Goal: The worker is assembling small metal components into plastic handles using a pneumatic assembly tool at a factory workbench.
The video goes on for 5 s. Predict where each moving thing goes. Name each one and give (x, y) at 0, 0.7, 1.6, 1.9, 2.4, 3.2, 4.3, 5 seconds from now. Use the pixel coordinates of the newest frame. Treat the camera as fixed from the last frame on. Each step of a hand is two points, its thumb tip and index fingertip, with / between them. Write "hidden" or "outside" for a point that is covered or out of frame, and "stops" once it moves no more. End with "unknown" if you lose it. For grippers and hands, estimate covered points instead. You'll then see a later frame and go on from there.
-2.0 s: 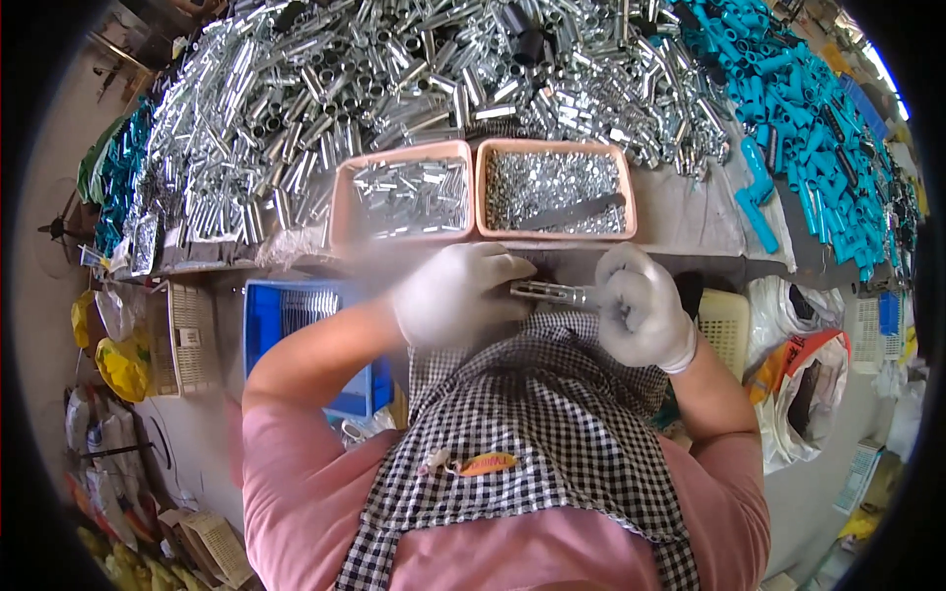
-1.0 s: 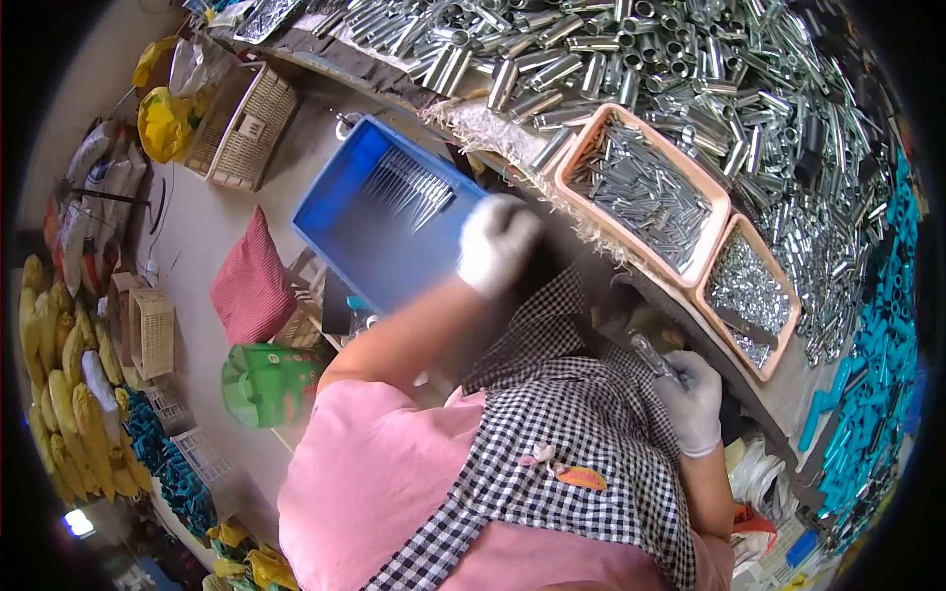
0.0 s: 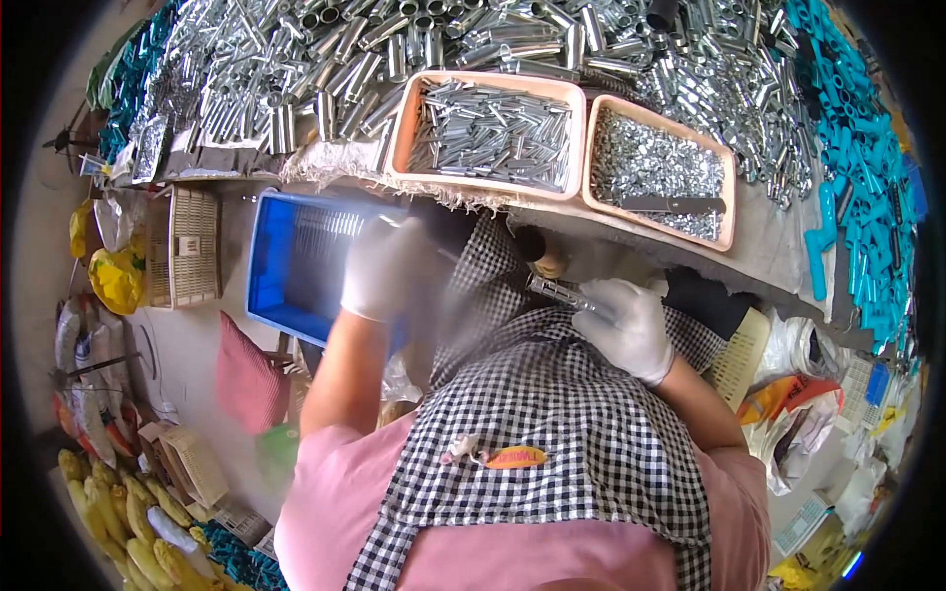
metal barrel assembly with black grip: (573, 298) (618, 301) (645, 317) (691, 332) (726, 326) (704, 330) (667, 336) (609, 334)
thin metal firing rod: (393, 223) (557, 261) (615, 285) hidden hidden hidden hidden hidden
straight teal plastic sleeve: (816, 266) (816, 266) (816, 266) (816, 266) (802, 259) (759, 265) (647, 326) (594, 332)
left hand: (414, 230)/(410, 233) (533, 231)/(548, 245) (624, 275)/(612, 272) (703, 259)/(723, 242) (789, 256)/(790, 248) (775, 249)/(776, 207) (592, 327)/(622, 286) (561, 340)/(579, 306)
right hand: (579, 319)/(587, 294) (617, 319)/(630, 297) (641, 339)/(655, 307) (681, 348)/(701, 334) (721, 353)/(730, 348) (691, 349)/(710, 335) (646, 358)/(668, 321) (590, 362)/(595, 301)

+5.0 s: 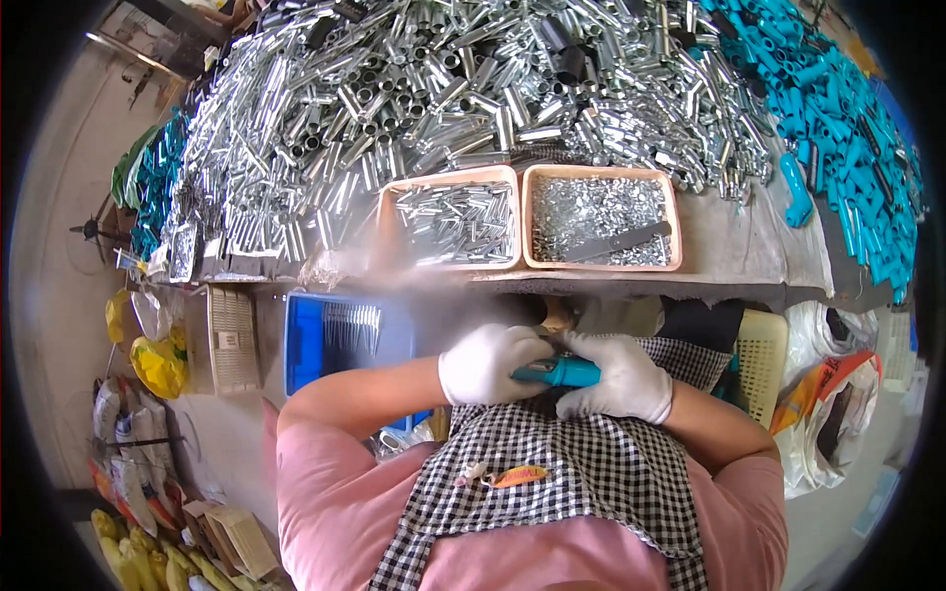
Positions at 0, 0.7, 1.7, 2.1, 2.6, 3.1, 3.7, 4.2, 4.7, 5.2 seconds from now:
metal barrel assembly with black grip: (579, 372) (601, 320) (611, 360) (646, 333) (663, 328) (654, 337) (651, 319) (637, 333) (657, 316) (645, 307)
straight teal plastic sleeve: (559, 372) (581, 309) (600, 353) (635, 321) (645, 308) (632, 317) (630, 304) (626, 327) (650, 290) (640, 275)
left hand: (538, 386)/(546, 353) (490, 211)/(496, 195) (577, 374)/(583, 325) (607, 327)/(632, 282) (611, 218)/(599, 212) (586, 193)/(582, 186) (578, 224)/(573, 219) (589, 327)/(606, 300) (586, 268)/(593, 235) (590, 232)/(596, 220)
right hand: (564, 400)/(562, 346) (582, 340)/(601, 327) (601, 378)/(609, 335) (638, 358)/(642, 313) (657, 356)/(666, 310) (648, 362)/(657, 315) (649, 342)/(658, 302) (629, 351)/(636, 308) (647, 341)/(650, 274) (655, 304)/(631, 276)

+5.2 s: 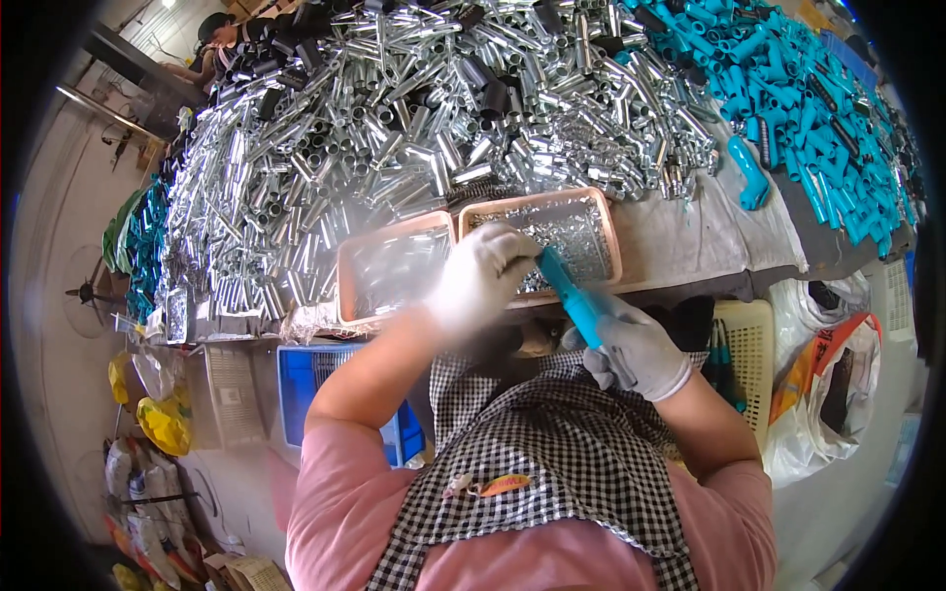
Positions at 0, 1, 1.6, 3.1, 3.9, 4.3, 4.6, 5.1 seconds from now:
metal barrel assembly with black grip: (590, 325) (589, 364) (625, 318) (499, 396) (508, 333) (516, 331) stops
straight teal plastic sleeve: (572, 297) (569, 361) (606, 274) (500, 357) (523, 310) (530, 309) (530, 310) (537, 314)
black plastic sleeve: (494, 99) (494, 99) (491, 98) (489, 334) (523, 308) (529, 308) (531, 309) (536, 315)
small metal catch: (534, 260) (541, 354) hidden hidden hidden hidden hidden hidden
small metal insert: hidden hidden hidden hidden hidden (638, 182) (631, 178) (596, 281)
left hand: (523, 262)/(528, 250) (537, 373)/(541, 346) (508, 164)/(485, 120) (520, 358)/(527, 351) (542, 339)/(532, 320) stops
right hand: (597, 321)/(575, 296) (585, 390)/(573, 337) (629, 300)/(602, 271) (481, 166)/(473, 155) (595, 199)/(608, 200) (612, 172)/(619, 191) (612, 172)/(627, 193) (598, 281)/(596, 270)

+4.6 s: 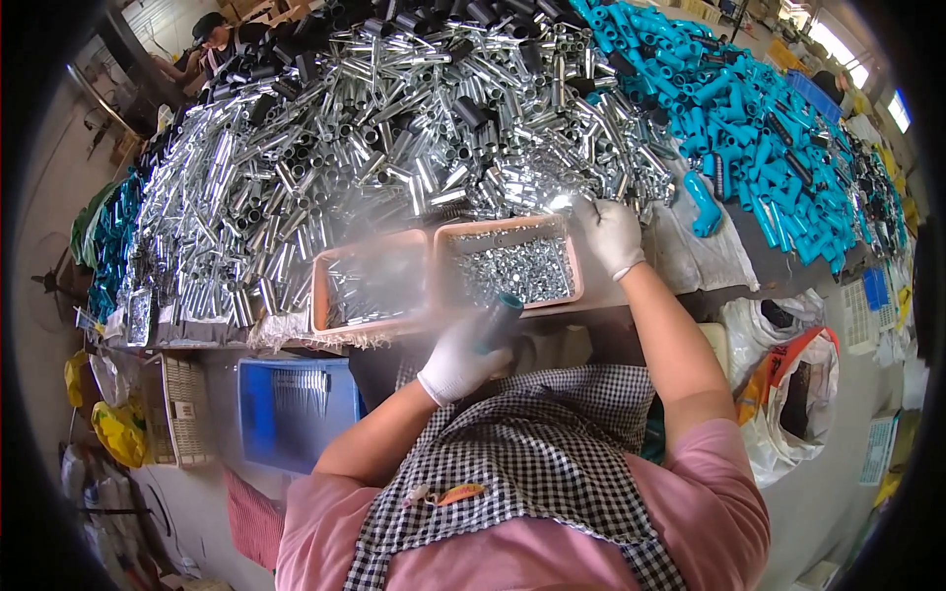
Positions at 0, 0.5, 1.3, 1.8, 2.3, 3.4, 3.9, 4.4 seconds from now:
metal barrel assembly with black grip: (485, 343) (487, 341) (518, 379) hidden hidden hidden hidden hidden
straight teal plastic sleeve: (497, 322) (504, 326) (540, 373) hidden hidden hidden hidden hidden
teal pistol-grip handle: (704, 204) (704, 204) (697, 200) (655, 297) (590, 363) (590, 383) (599, 387) (580, 378)
black plastic sleeve: (500, 319) (505, 323) (550, 367) (523, 347) (505, 381) (507, 399) (511, 408) (515, 399)
small metal insert: (591, 205) (561, 292) hidden hidden hidden hidden hidden hidden
left hand: (505, 351)/(499, 332) (508, 354)/(503, 332) (534, 397)/(527, 371) (521, 378)/(516, 349) (484, 393)/(483, 365) (486, 390)/(488, 366) (492, 393)/(489, 374) (495, 412)/(490, 396)
right hand: (574, 200)/(587, 219) (562, 292)/(560, 282) (707, 210)/(688, 187) (668, 241)/(632, 270) (587, 384)/(569, 361) (598, 359)/(578, 309) (618, 326)/(592, 280) (565, 357)/(546, 292)

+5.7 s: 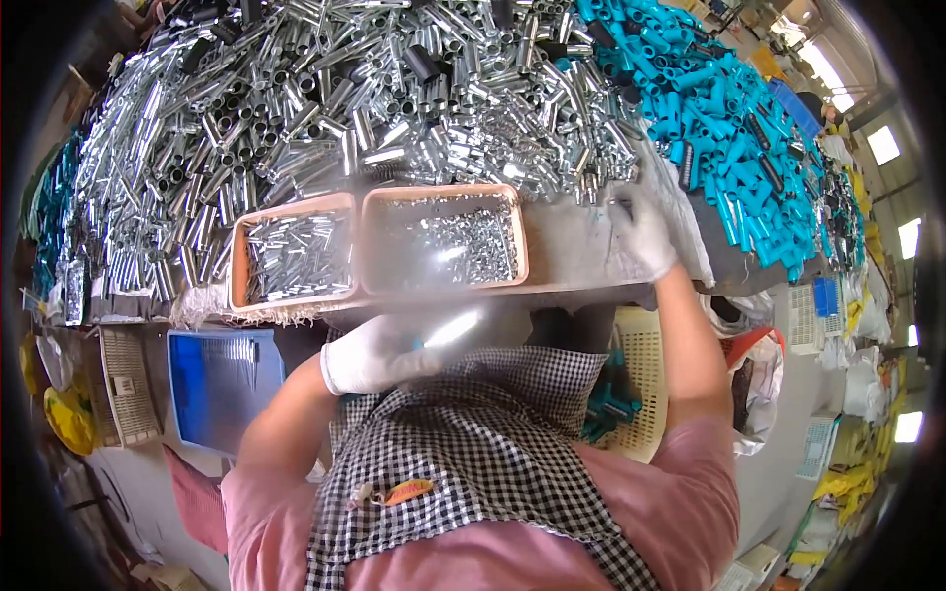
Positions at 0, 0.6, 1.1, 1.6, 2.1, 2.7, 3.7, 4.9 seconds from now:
metal barrel assembly with black grip: (451, 329) (467, 368) (456, 373) (460, 392) (448, 393) (444, 370) (438, 379) (446, 379)
teal pistol-grip handle: hidden (308, 366) (297, 377) (294, 366) (294, 376) (293, 387) stops
threaded metal nozzle: (621, 204) (507, 366) (498, 370) (499, 396) (483, 385) (475, 361) (473, 372) (480, 371)
left hand: (449, 358)/(459, 337) (453, 387)/(446, 354) (440, 397)/(430, 369) (440, 407)/(429, 388) (441, 425)/(439, 401) (432, 399)/(414, 377) (426, 399)/(403, 382) (435, 405)/(416, 386)
right hand: (607, 224)/(604, 210) (503, 374)/(497, 349) (485, 382)/(494, 378) (490, 397)/(503, 412) (487, 402)/(482, 374) (473, 378)/(471, 357) (461, 389)/(457, 354) (479, 379)/(481, 360)

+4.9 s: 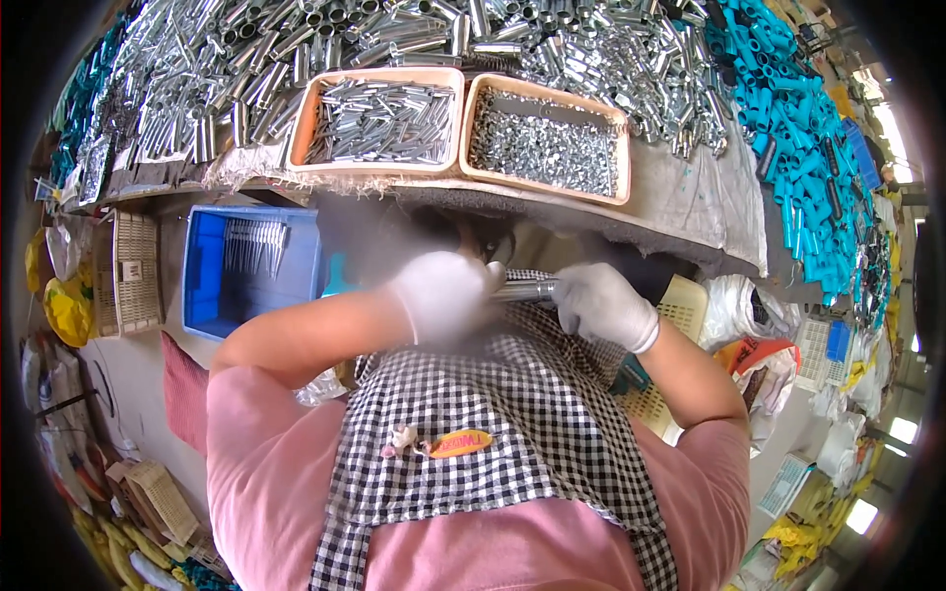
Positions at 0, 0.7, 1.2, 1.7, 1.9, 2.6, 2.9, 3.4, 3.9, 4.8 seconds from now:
metal barrel assembly with black grip: (513, 291) (507, 302) (483, 229) hidden hidden hidden hidden hidden hidden (644, 320)
teal pistol-grip handle: (334, 275) (334, 272) (334, 269) (551, 285) (555, 296) (534, 288) hidden hidden hidden (635, 375)
threaded metal nozzle: (551, 290) (544, 299) (535, 209) hidden hidden hidden hidden hidden hidden (656, 298)
left hand: (494, 318)/(478, 293) (494, 334)/(481, 304) (480, 254)/(452, 239) (528, 243)/(544, 252) (544, 261)/(557, 272) (524, 257)/(539, 263) (505, 263)/(503, 262) (502, 274)/(498, 276) (533, 292)/(525, 278) (606, 264)/(628, 242)
right hand: (551, 297)/(551, 279) (545, 317)/(545, 292) (543, 318)/(525, 237) (543, 271)/(538, 271) (546, 274)/(545, 280) (524, 254)/(524, 254) (506, 233)/(513, 229) (470, 238)/(476, 236) (495, 240)/(495, 244) (605, 388)/(612, 380)

